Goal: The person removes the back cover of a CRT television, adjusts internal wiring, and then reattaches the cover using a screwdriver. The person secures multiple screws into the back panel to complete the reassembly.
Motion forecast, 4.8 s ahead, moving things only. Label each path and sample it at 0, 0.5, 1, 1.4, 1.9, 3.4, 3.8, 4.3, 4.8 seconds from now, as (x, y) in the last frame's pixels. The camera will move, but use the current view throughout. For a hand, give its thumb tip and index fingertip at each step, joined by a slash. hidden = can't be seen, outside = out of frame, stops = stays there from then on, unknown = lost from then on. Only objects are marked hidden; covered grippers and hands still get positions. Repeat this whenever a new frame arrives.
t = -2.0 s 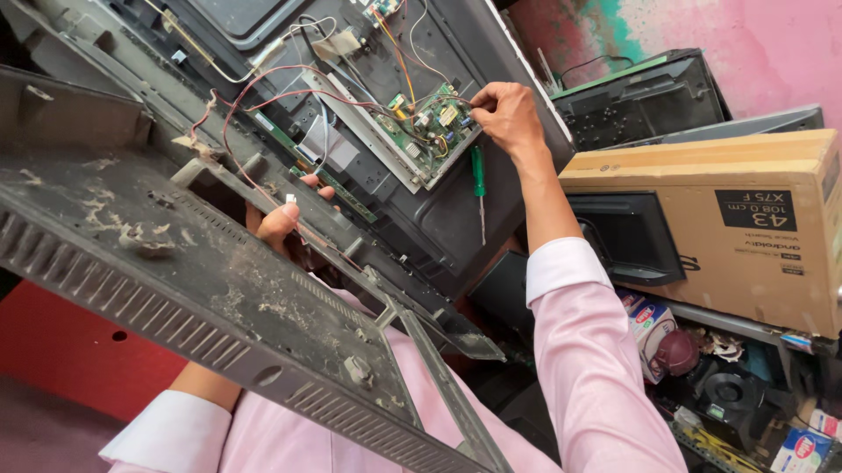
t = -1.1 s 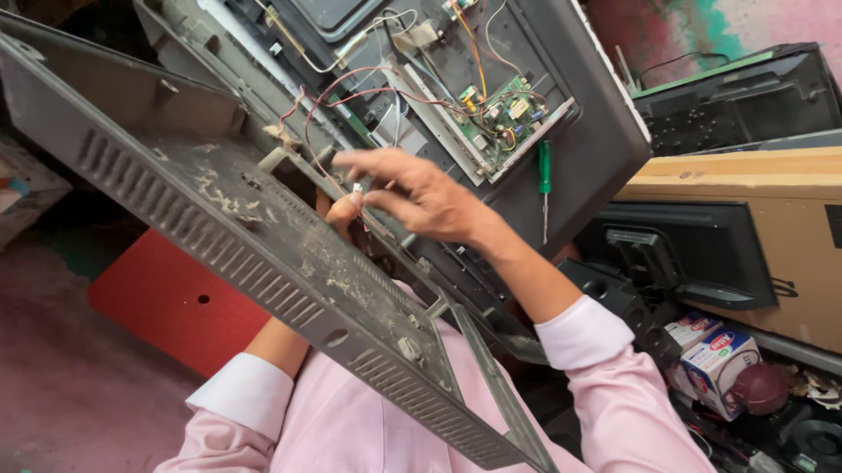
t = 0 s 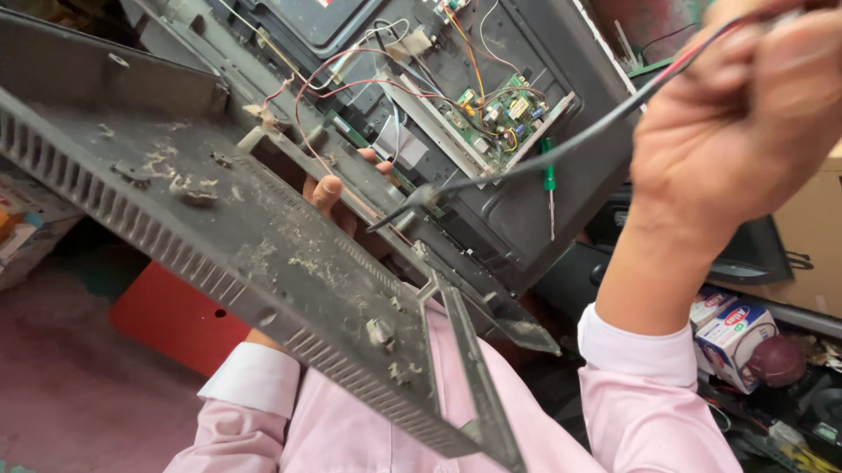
dark grey plastic TV back cover: (250, 250) (262, 251) (273, 254) (278, 257) (306, 237) (356, 207) (281, 247) (283, 266) (303, 275)
black power cable with white connector: (566, 145) (470, 173) (484, 261) (468, 222) (435, 182) (468, 184) (441, 231) (434, 223) (437, 225)
left hand: (333, 174)/(360, 152) (336, 186)/(367, 169) (338, 196)/(363, 179) (356, 197)/(371, 171) (364, 189)/(353, 156) (369, 179)/(380, 151) (361, 191)/(346, 152) (365, 208)/(342, 162) (372, 208)/(344, 161)
right hand: (787, 45)/(801, 39) (598, 125)/(578, 117) (541, 227)/(532, 222) (457, 162)/(452, 153) (435, 97)/(419, 92) (465, 132)/(455, 130) (444, 174)/(435, 173) (458, 151)/(444, 152) (449, 166)/(444, 165)

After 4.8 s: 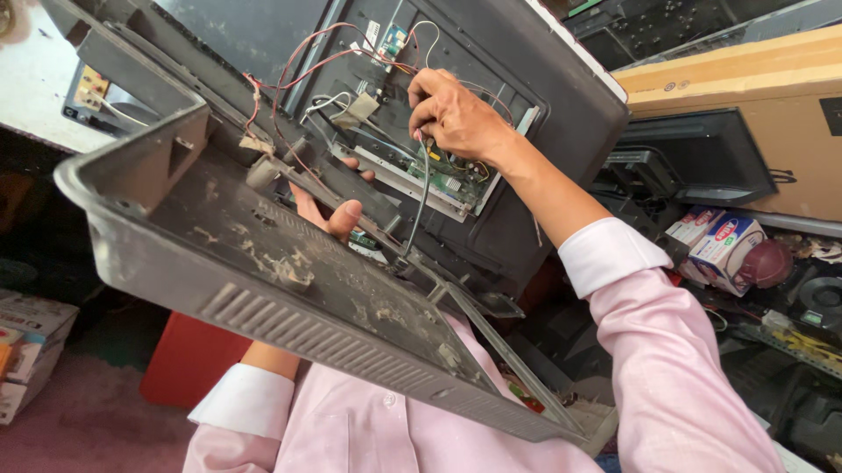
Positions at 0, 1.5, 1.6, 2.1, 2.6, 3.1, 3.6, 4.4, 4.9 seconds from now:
dark grey plastic TV back cover: (303, 282) (234, 267) (234, 259) (248, 268) (216, 252) (224, 273) (230, 275) (239, 279) (259, 282)
black power cable with white connector: (424, 200) (373, 240) (370, 220) (342, 217) (326, 205) (324, 190) (322, 187) (329, 190) (335, 191)
left hand: (355, 203)/(314, 156) (312, 186)/(293, 141) (313, 184)/(288, 135) (300, 202)/(270, 168) (259, 226)/(277, 202) (274, 234)/(256, 203) (275, 224)/(241, 187) (283, 226)/(259, 196) (292, 226)/(269, 200)
right hand: (424, 135)/(418, 135) (369, 261)/(372, 236) (366, 242)/(372, 216) (360, 216)/(338, 198) (350, 187)/(342, 173) (336, 147)/(335, 130) (336, 135)/(333, 121) (348, 139)/(344, 129) (349, 140)/(354, 138)

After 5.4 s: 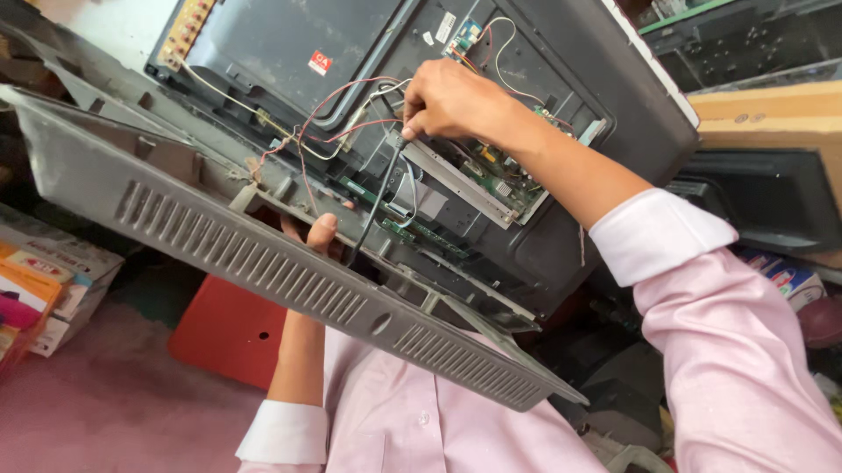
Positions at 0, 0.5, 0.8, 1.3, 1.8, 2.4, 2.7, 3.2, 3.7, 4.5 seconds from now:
dark grey plastic TV back cover: (276, 256) (262, 266) (272, 250) (272, 247) (269, 253) (281, 257) (289, 239) (278, 249) (315, 168) (374, 148)
black power cable with white connector: (385, 181) (383, 189) (385, 182) (386, 178) (380, 178) (384, 181) (387, 175) (389, 168) (415, 197) (415, 197)
left hand: (327, 220)/(317, 195) (325, 223)/(299, 191) (327, 216)/(302, 188) (329, 216)/(301, 182) (329, 217)/(305, 188) (331, 219)/(313, 191) (335, 207)/(348, 199) (326, 210)/(313, 192) (299, 188)/(292, 187) (340, 113)/(279, 166)
right hand: (409, 134)/(412, 121) (407, 137)/(405, 128) (405, 133)/(405, 128) (421, 139)/(406, 119) (415, 120)/(405, 123) (410, 128)/(410, 123) (404, 129)/(406, 115) (409, 137)/(417, 100) (601, 263)/(580, 246) (478, 302)/(497, 258)

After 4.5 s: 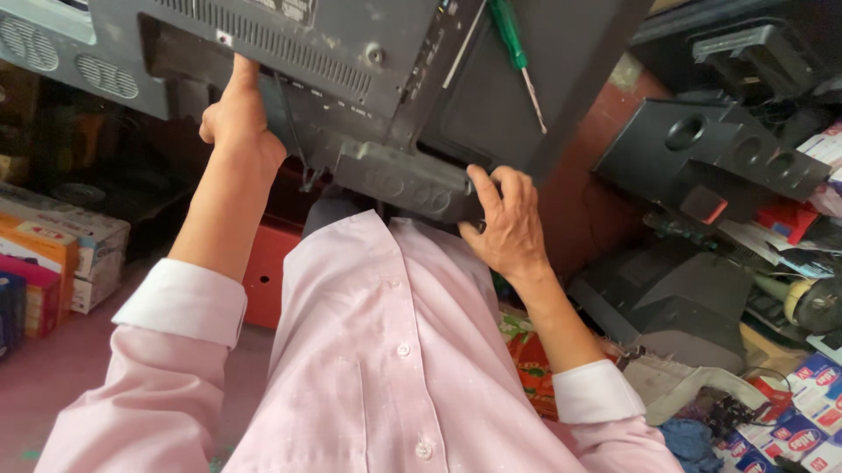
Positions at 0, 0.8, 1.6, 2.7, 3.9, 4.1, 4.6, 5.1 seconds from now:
dark grey plastic TV back cover: (303, 66) (335, 24) (359, 22) (347, 18) (335, 29) (336, 26) (371, 20) (397, 33)
green-handled screwdriver: (518, 60) (518, 60) (518, 60) (616, 107) (508, 217) (502, 215) (523, 221) (527, 227)
left hand: (250, 31)/(228, 112) (266, 61)/(240, 104) (184, 4)/(206, 23) outside/(194, 7) (164, 1)/(173, 9) outside outside (188, 12)/(153, 35)
right hand: (465, 224)/(473, 169) (475, 205)/(486, 150) (511, 218)/(522, 165) (605, 89)/(626, 83) (479, 213)/(515, 166) (483, 213)/(517, 168) (508, 215)/(549, 170) (522, 215)/(561, 172)

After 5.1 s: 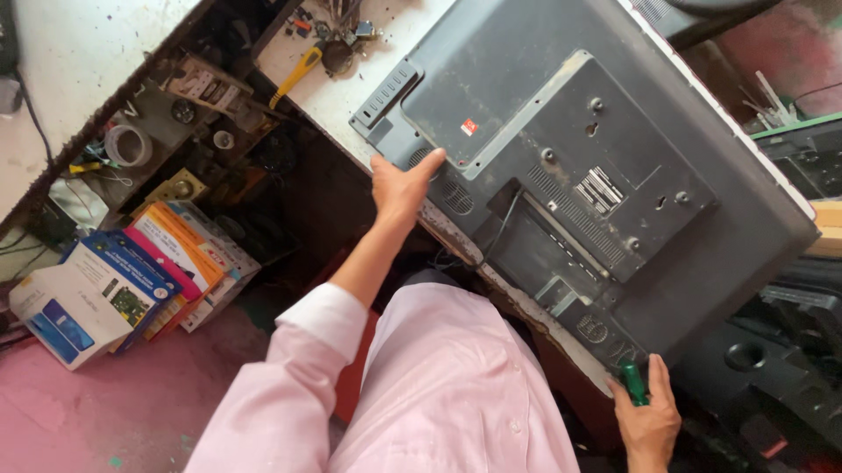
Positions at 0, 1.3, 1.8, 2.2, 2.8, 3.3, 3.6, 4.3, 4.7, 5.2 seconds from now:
dark grey plastic TV back cover: (566, 210) (562, 218) (569, 210) (578, 229) (577, 230) (578, 228) (577, 226) (567, 218) (558, 214) (561, 228)
green-handled screwdriver: (637, 392) (664, 403) (678, 311) (474, 154) (471, 164) (478, 177) (596, 104) (600, 316) (588, 353) (644, 311)
left hand: (440, 154)/(393, 153) (400, 106)/(380, 83) (416, 199)/(434, 143) (421, 193)/(435, 161) (429, 189)/(431, 179) (435, 189)/(442, 175) (423, 217)/(463, 191) (408, 214)/(443, 168) (402, 189)/(422, 158) (412, 190)/(431, 179)
right hand: (612, 377)/(655, 352) (660, 361)/(657, 378) (649, 292)/(658, 298) (489, 165)/(468, 149) (482, 177)/(478, 168) (500, 184)/(490, 173) (589, 111)/(576, 101) (579, 305)/(591, 287) (544, 350)/(581, 310) (622, 294)/(627, 297)

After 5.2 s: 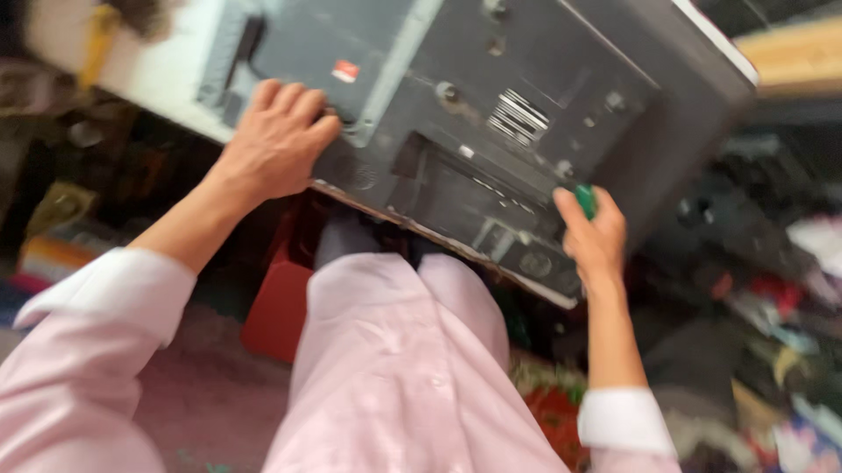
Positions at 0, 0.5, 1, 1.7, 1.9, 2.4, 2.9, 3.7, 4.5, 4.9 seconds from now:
dark grey plastic TV back cover: (487, 145) (472, 156) (478, 145) (465, 162) (471, 165) (498, 211) (502, 263) (507, 386) (492, 328) (505, 163)
green-handled screwdriver: (587, 208) (564, 307) (571, 310) (553, 317) (552, 316) (705, 325) (702, 347) (697, 387) (670, 290) (656, 243)
left hand: (309, 145)/(326, 127) (311, 170)/(318, 123) (309, 173)/(325, 120) (296, 172)/(323, 131) (298, 174)/(321, 135) (320, 178)/(336, 169) (327, 229)/(336, 177) (406, 182)/(407, 178) (389, 156)/(364, 142) (359, 234)/(357, 124)
right hand: (563, 197)/(570, 196) (548, 292)/(580, 256) (552, 298)/(578, 264) (532, 299)/(563, 278) (529, 307)/(564, 282) (759, 296)/(710, 326) (705, 362)/(688, 325) (695, 389)/(671, 361) (664, 328)/(655, 319) (660, 222)/(660, 211)

